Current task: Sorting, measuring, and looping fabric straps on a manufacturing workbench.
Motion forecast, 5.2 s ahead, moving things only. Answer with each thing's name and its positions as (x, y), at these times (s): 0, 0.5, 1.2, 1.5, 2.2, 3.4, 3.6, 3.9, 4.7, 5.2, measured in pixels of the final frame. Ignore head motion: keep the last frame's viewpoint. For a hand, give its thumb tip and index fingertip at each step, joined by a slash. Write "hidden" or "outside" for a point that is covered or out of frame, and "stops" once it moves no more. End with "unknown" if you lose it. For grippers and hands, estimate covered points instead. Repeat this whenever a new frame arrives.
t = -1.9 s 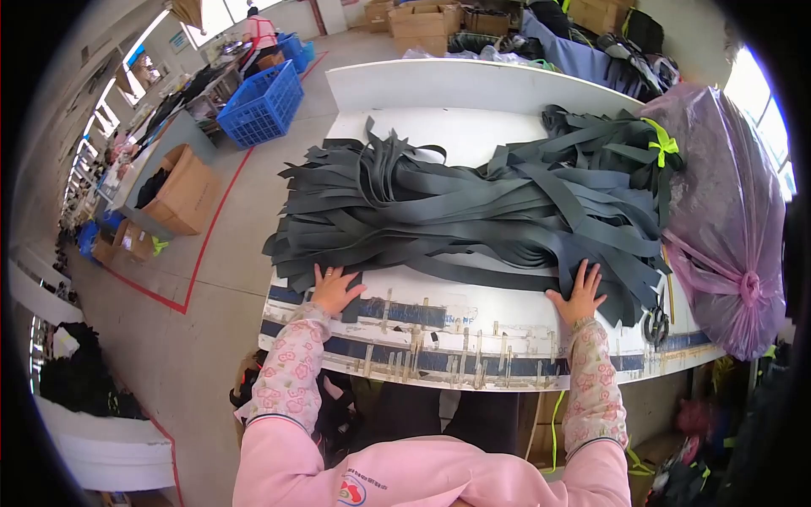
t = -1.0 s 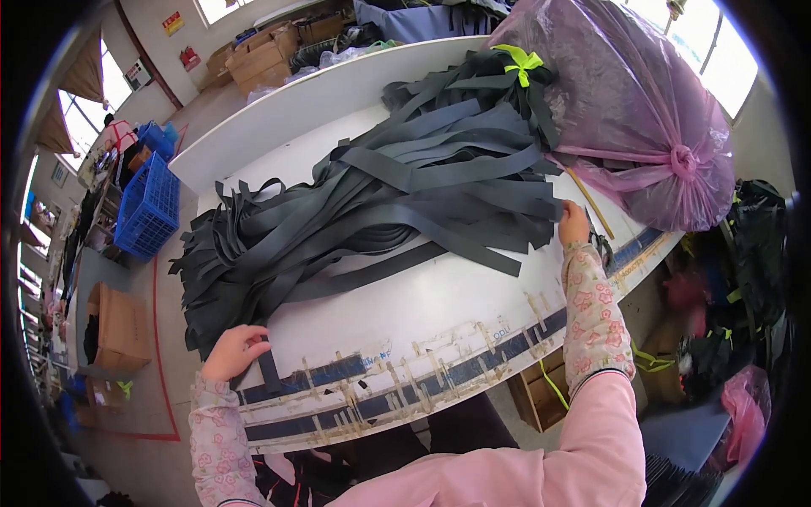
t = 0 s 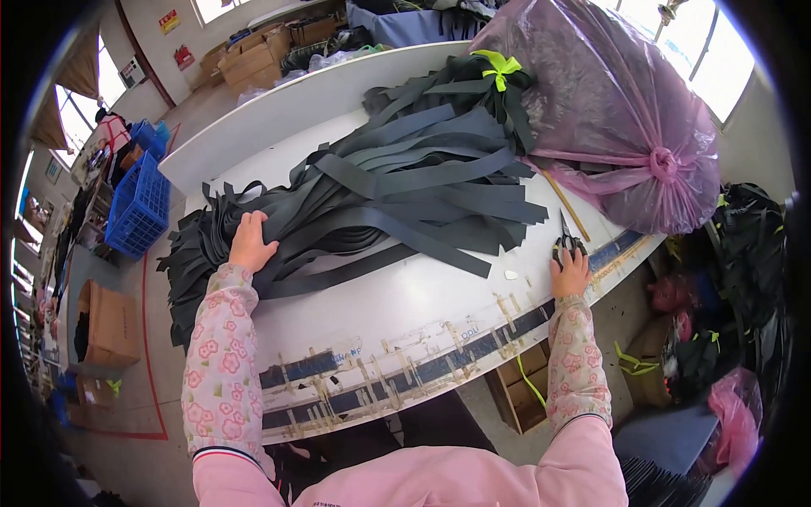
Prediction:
bundle of dark grey straps: (336, 193) (297, 212) (116, 307) (131, 407) (277, 440) (330, 414) (329, 417) (329, 415) (316, 410) (318, 415)
single dark grey strap: hidden hidden hidden hidden (495, 343) (457, 346) (462, 342) (468, 276) (420, 209) (420, 209)
single dark grey strap: hidden hidden hidden hidden hidden (357, 314) (357, 314) (357, 314) (343, 302) (345, 338)
left hand: (276, 245)/(266, 219) (276, 249)/(270, 222) (122, 326)/(97, 289) (134, 378)/(110, 355) (202, 402)/(196, 384) (310, 401)/(315, 385) stops
right hand: (556, 265)/(567, 251) (549, 217)/(557, 190) (366, 115)/(291, 72) (528, 121)/(369, 15) (539, 244)/(508, 215) (430, 320)/(438, 305) (433, 308)/(439, 297) (425, 201)/(434, 183) (377, 314)/(377, 297) (368, 320)/(363, 316)

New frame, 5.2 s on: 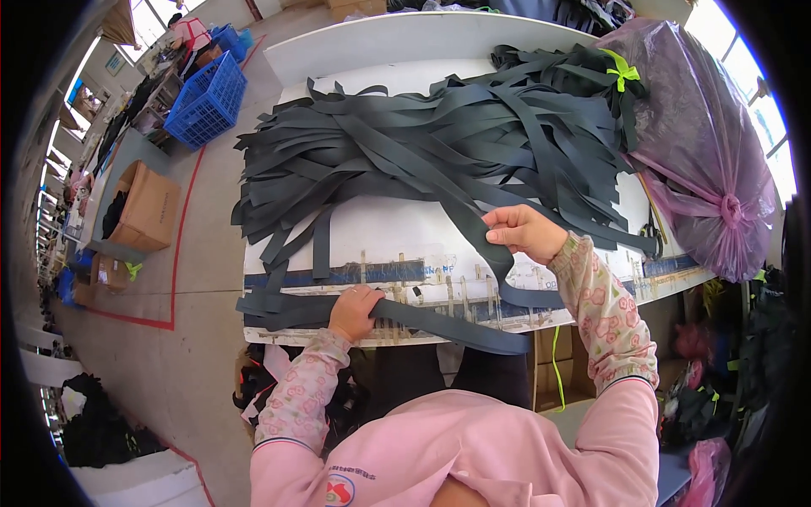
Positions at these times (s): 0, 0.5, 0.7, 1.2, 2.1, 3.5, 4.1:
bundle of dark grey straps: (412, 317) (413, 315) (412, 314) (416, 315) (434, 312) (433, 318) (421, 318)
single dark grey strap: (482, 237) (481, 251) (525, 256) (551, 272) (621, 340) (555, 362) (551, 368)
left hand: (375, 313)/(382, 297) (377, 311)/(382, 297) (379, 311)/(385, 296) (377, 311)/(383, 297) (363, 300)/(371, 286) (346, 292)/(352, 275) (350, 294)/(354, 280)
right hand: (488, 235)/(479, 231) (512, 258)/(503, 247) (564, 270)/(565, 271) (592, 287)/(601, 291) (652, 332)/(659, 309) (482, 351)/(498, 331) (557, 399)/(555, 394)

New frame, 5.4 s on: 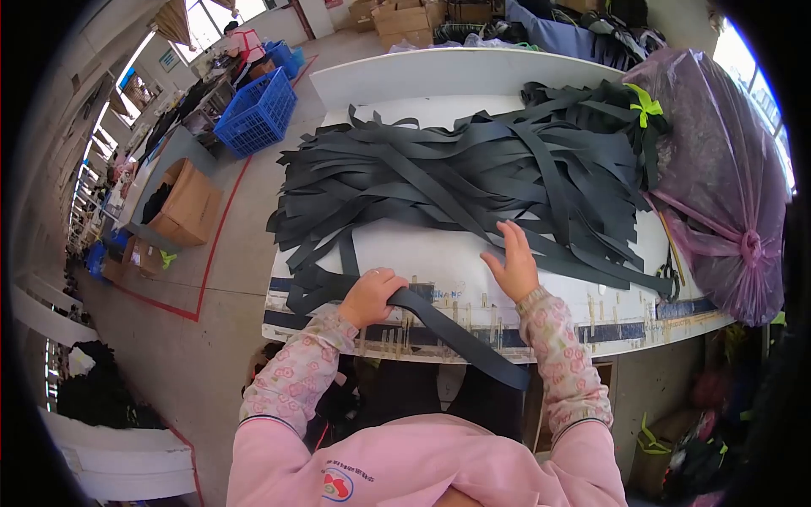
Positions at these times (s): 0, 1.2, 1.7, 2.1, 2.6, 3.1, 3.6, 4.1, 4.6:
bundle of dark grey straps: (424, 313) (441, 281) (427, 267) (431, 160) (457, 96) (407, 350) (338, 326) (321, 331) (331, 329)
left hand: (393, 299)/(404, 286) (403, 253)/(415, 235) (404, 262)/(427, 229) (359, 188)/(362, 153) (226, 180)/(220, 138) (305, 294)/(313, 281) (315, 346)/(306, 326) (277, 309)/(298, 284) (297, 316)/(326, 304)
right hand: (487, 253)/(503, 226) (432, 266)/(442, 243) (425, 298)/(445, 275) (502, 177)/(492, 142) (751, 147)/(733, 76) (559, 451)/(564, 417) (348, 350)/(353, 322) (339, 377)/(348, 350) (348, 358)/(354, 343)

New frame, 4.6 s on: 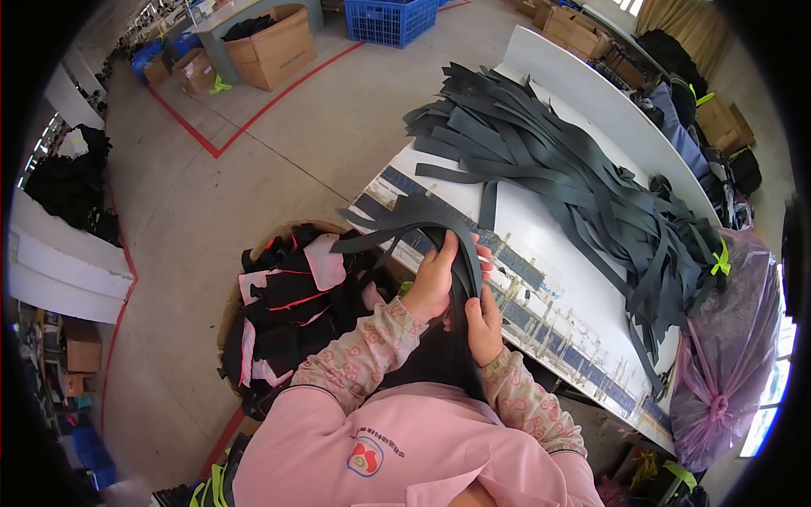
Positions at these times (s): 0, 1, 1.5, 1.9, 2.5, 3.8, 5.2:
bundle of dark grey straps: (464, 264) (458, 245) (455, 251) (442, 264) (448, 267) (474, 266) (507, 236)
left hand: (449, 231)/(476, 237) (461, 235)/(480, 217) (426, 195)/(457, 186) (392, 189)/(436, 175) (396, 184)/(441, 182) (498, 247)/(492, 216) (453, 186)/(536, 164)
right hand: (462, 301)/(464, 287) (435, 312)/(460, 267) (457, 296)/(472, 273) (465, 351)/(481, 327) (572, 274)/(575, 246) (470, 310)/(486, 272) (481, 310)/(490, 266)

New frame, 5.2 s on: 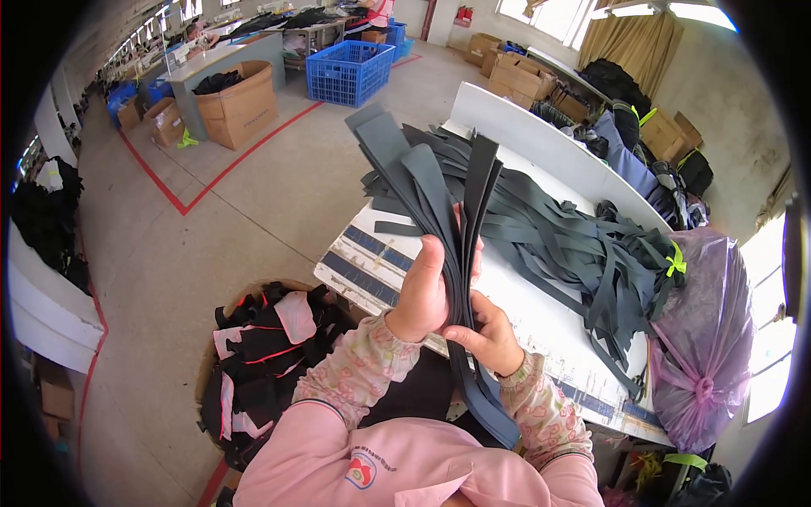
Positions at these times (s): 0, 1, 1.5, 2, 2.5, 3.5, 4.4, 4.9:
bundle of dark grey straps: (456, 273) (479, 284) (471, 284) (426, 268) (440, 290) (440, 282) (446, 283) (446, 297)
left hand: (408, 235)/(474, 211) (457, 258)/(469, 233) (470, 280)/(467, 283) (395, 205)/(441, 193) (468, 314)/(474, 276) (429, 291)/(478, 262) (461, 303)/(488, 300) (429, 284)/(484, 291)
right hand: (443, 339)/(446, 302) (476, 324)/(446, 303) (458, 311)/(448, 304) (427, 343)/(439, 322) (426, 344)/(433, 320) (483, 299)/(492, 262) (480, 293)/(468, 249) (474, 313)/(474, 284)

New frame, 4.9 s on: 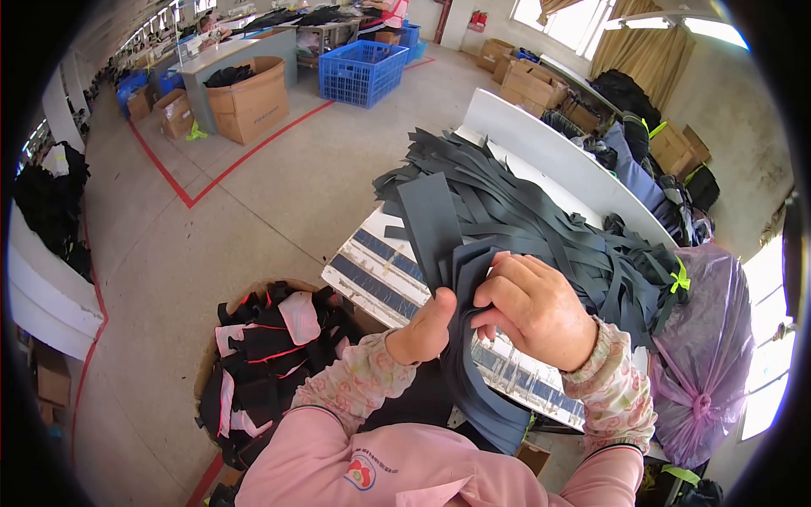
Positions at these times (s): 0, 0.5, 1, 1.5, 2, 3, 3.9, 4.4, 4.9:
bundle of dark grey straps: (461, 311) (469, 302) (464, 292) (473, 295) (477, 297) (472, 309) (472, 314) (470, 316) (471, 322)
left hand: (445, 297)/(497, 306) (457, 275)/(506, 287) (460, 292)/(488, 238) (478, 313)/(485, 232) (471, 301)/(489, 237) (472, 301)/(486, 231) (456, 297)/(505, 304) (469, 300)/(501, 308) (464, 298)/(503, 309)
right hand: (487, 327)/(491, 300) (499, 286)/(514, 263) (484, 274)/(492, 257) (494, 265)/(514, 250) (504, 268)/(525, 256) (493, 319)/(490, 298) (499, 309)/(494, 273) (508, 307)/(516, 281) (515, 307)/(516, 277)

